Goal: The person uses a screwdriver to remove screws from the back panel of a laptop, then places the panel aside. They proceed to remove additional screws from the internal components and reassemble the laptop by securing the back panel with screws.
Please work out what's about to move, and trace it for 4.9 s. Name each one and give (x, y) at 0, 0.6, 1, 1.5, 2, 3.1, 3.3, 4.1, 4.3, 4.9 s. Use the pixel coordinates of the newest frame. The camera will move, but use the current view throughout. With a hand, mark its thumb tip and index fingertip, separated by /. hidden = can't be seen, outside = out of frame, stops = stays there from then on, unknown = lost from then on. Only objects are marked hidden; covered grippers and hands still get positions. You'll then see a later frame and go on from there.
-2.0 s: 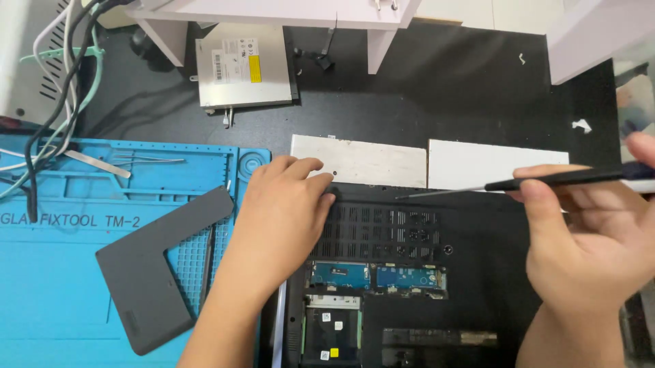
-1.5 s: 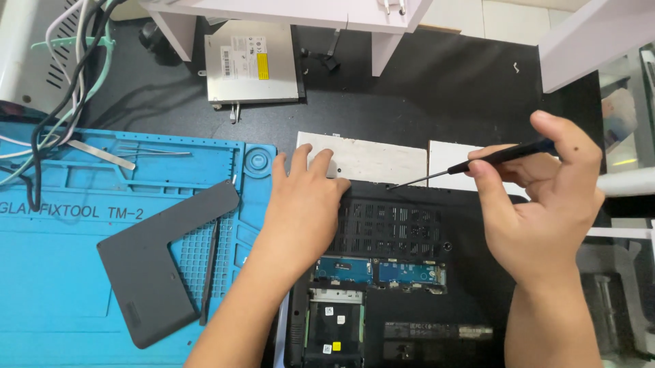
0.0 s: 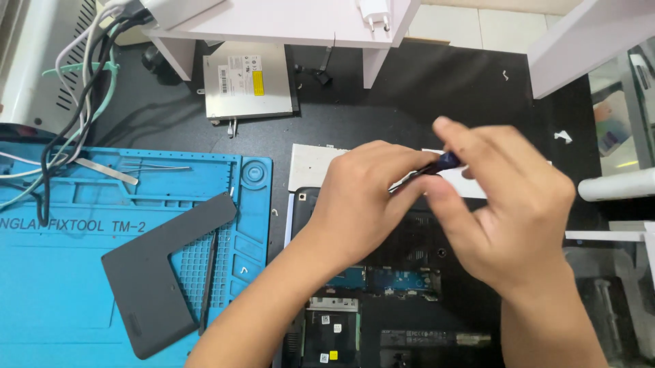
long screwdriver with black and blue handle: (422, 172) (433, 174) (426, 172) (427, 172) (424, 175) (445, 186) outside (526, 324) (520, 322) (518, 346)
left hand: (427, 186)/(430, 158) (434, 188)/(438, 166) (420, 186)/(424, 169) (425, 191)/(428, 170) (424, 191)/(419, 179) (439, 208)/(451, 161) (401, 232)/(400, 179) (382, 224)/(372, 172) (398, 232)/(392, 176) (436, 282)/(450, 232)
right hand: (429, 165)/(445, 125) (438, 173)/(450, 149) (436, 173)/(443, 145) (436, 172)/(441, 141) (436, 176)/(436, 150) (458, 176)/(498, 124) outside (569, 288)/(580, 263) (561, 287)/(566, 262) (553, 300)/(556, 273)

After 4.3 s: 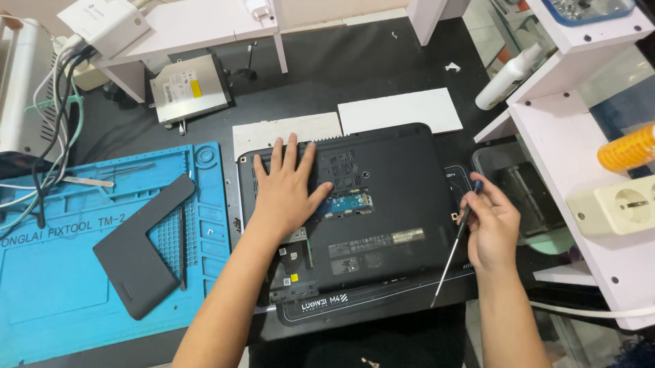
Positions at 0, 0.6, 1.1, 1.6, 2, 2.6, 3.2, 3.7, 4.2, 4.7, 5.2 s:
long screwdriver with black and blue handle: (458, 237) (465, 259) (447, 204) (442, 210) (464, 207) hidden hidden hidden hidden hidden hidden
black L-shaped laptop cover panel: (133, 234) (133, 234) (133, 234) (133, 234) (133, 234) (133, 234) (132, 259) (83, 263) (280, 271) (274, 292) (282, 259)
left hand: (330, 188)/(310, 146) (367, 215)/(365, 173) (363, 219)/(363, 178) (314, 250)/(305, 205) (267, 258)/(241, 220) (263, 257)/(236, 222) (149, 240)/(118, 220) (89, 246)/(82, 229) (273, 265)/(245, 227) (279, 274)/(290, 235) (290, 245)/(293, 213)
right hand: (473, 194)/(473, 175) (476, 210)/(474, 189) (470, 222)/(485, 224) (459, 236)/(466, 225) (472, 229)/(477, 226) (473, 219)/(483, 224) (485, 221)/(492, 223) (491, 227)/(499, 227) (359, 302)/(363, 246) (348, 301)/(353, 263) (335, 259)/(324, 218)

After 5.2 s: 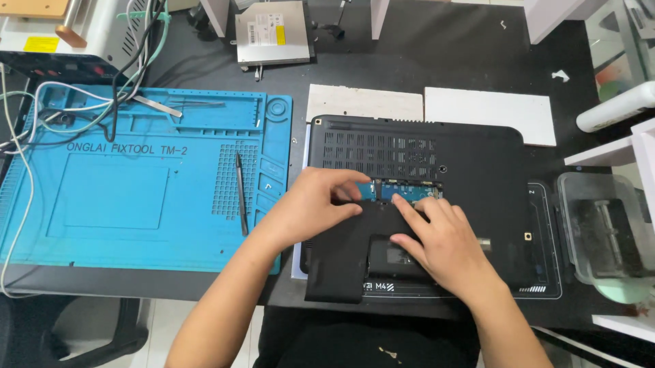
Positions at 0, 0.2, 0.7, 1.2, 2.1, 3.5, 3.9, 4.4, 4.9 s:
black L-shaped laptop cover panel: (349, 227) (355, 208) (354, 201) (352, 205) (353, 203) (346, 204) (347, 201) (346, 203) (352, 207)
left hand: (359, 215)/(369, 184) (332, 199)/(336, 179) (324, 271)/(316, 229) (343, 287)/(332, 240) (358, 292)/(357, 243) (334, 282)/(322, 259) (335, 280)/(327, 258) (347, 287)/(344, 247) (331, 268)/(330, 225)
right hand: (394, 241)/(396, 197) (398, 224)/(400, 178) (398, 212)/(398, 172) (396, 216)/(400, 182) (385, 229)/(396, 180) (331, 245)/(317, 221) (335, 245)/(323, 222) (348, 258)/(358, 204) (372, 275)/(401, 200)

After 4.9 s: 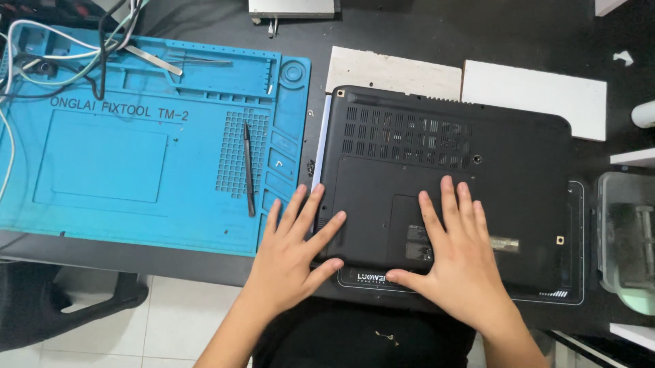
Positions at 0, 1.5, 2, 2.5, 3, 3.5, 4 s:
large black laptop with vent grille: (447, 189) (447, 189) (437, 195) (459, 186) (454, 216) (466, 254) (454, 247)
left hand: (342, 261)/(343, 215) (346, 240)/(323, 189) (364, 209)/(330, 165) (351, 195)/(322, 157) (337, 187)/(319, 154) (331, 209)/(336, 166) (326, 259)/(323, 205)
right hand: (386, 271)/(424, 190) (459, 229)/(498, 186) (525, 193)/(560, 188) (572, 190)/(574, 166) (566, 243)/(568, 200) (595, 291)/(589, 252) (635, 291)/(586, 260)

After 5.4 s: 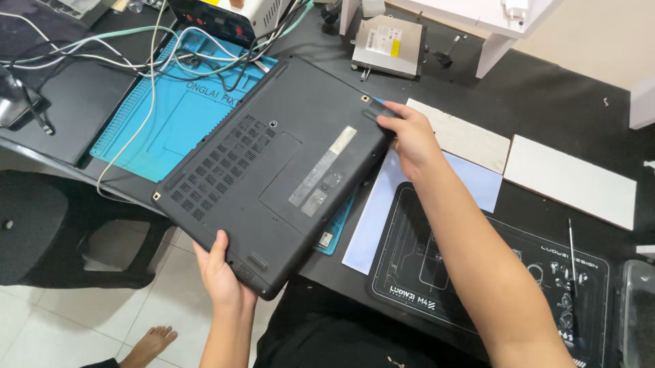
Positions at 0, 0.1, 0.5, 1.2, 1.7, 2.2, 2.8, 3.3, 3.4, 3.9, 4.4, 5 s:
large black laptop with vent grille: (276, 172) (267, 169) (254, 159) (261, 147) (268, 146) (273, 145) stops
black repair mat with white diagrams: (489, 281) (489, 281) (489, 281) (489, 281) (489, 281) (489, 281) (489, 281) (489, 281) (489, 281) (518, 269) (491, 261) (460, 263)
left hand: (223, 233)/(205, 211) (220, 231)/(200, 211) (217, 224)/(194, 209) (235, 221)/(188, 214) (247, 221)/(210, 204) (259, 222)/(217, 204) (257, 217)/(221, 199) (261, 209)/(211, 199) (288, 215)/(234, 202) (461, 317)/(483, 266) (463, 309)/(474, 258) (455, 309)/(467, 256)
right hand: (380, 119)/(378, 105) (367, 114)/(366, 98) (341, 96)/(343, 78) (406, 166)/(413, 144) (492, 302)/(508, 278) (494, 322)/(510, 300) (495, 321)/(510, 299) (492, 320)/(509, 297) (491, 321)/(509, 297) (475, 322)/(505, 286) (573, 312)/(595, 301) (558, 309)/(586, 291)

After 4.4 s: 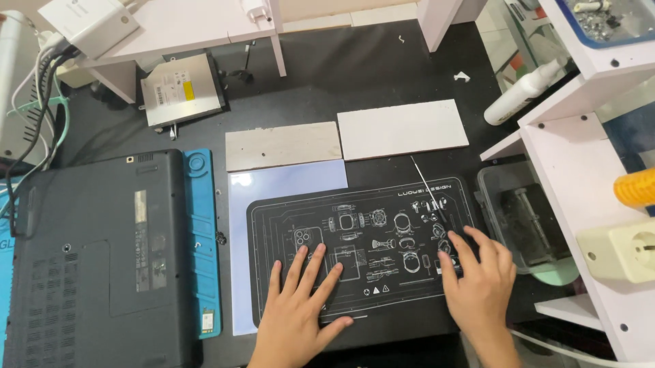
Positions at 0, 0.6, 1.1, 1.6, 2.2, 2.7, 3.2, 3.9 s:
left hand: (353, 320)/(337, 265) (352, 319)/(337, 263) (350, 322)/(331, 273) (343, 314)/(331, 272) (538, 351)/(536, 312) outside outside outside
right hand: (440, 257)/(448, 237) (429, 262)/(438, 232) (432, 265)/(443, 230) (435, 271)/(446, 243) outside outside outside outside

